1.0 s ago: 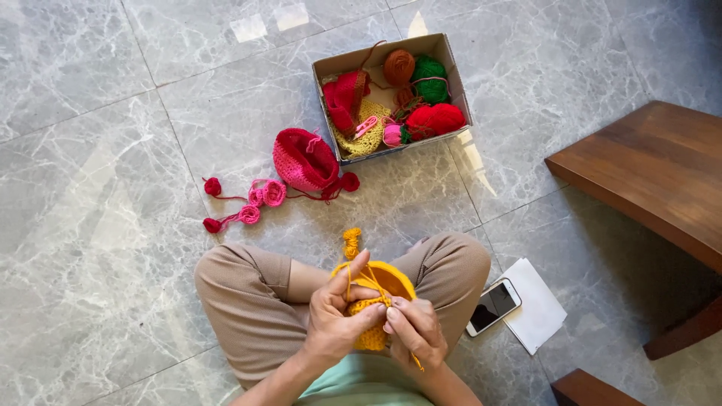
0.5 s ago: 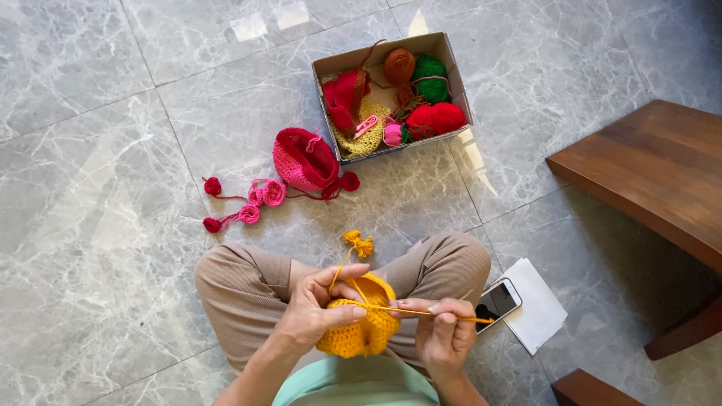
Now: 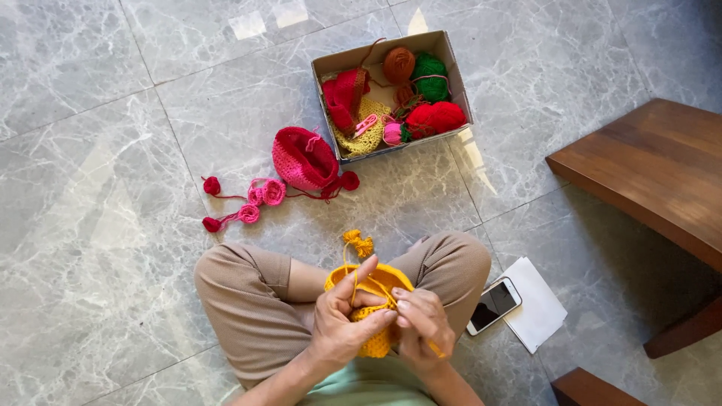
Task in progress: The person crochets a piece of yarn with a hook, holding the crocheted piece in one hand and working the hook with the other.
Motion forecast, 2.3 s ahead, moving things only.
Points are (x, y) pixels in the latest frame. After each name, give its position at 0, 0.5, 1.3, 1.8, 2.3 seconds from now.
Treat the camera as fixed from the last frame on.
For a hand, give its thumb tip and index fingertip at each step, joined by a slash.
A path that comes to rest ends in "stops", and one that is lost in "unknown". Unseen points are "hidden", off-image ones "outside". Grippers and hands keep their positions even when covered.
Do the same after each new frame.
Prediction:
yellow crocheted piece: (371, 309) (361, 327) (378, 316) (372, 336) (363, 317)
orange-handled crochet hook: (416, 327) (430, 315) (419, 316) (429, 308) (401, 320)
left hand: (389, 319)/(373, 261) (363, 323)/(368, 264) (370, 321)/(369, 266) (361, 319)/(369, 273) (372, 314)/(370, 263)
right hand: (398, 314)/(400, 307) (446, 323)/(435, 312) (406, 313)/(405, 304) (448, 310)/(432, 303) (391, 330)/(395, 323)

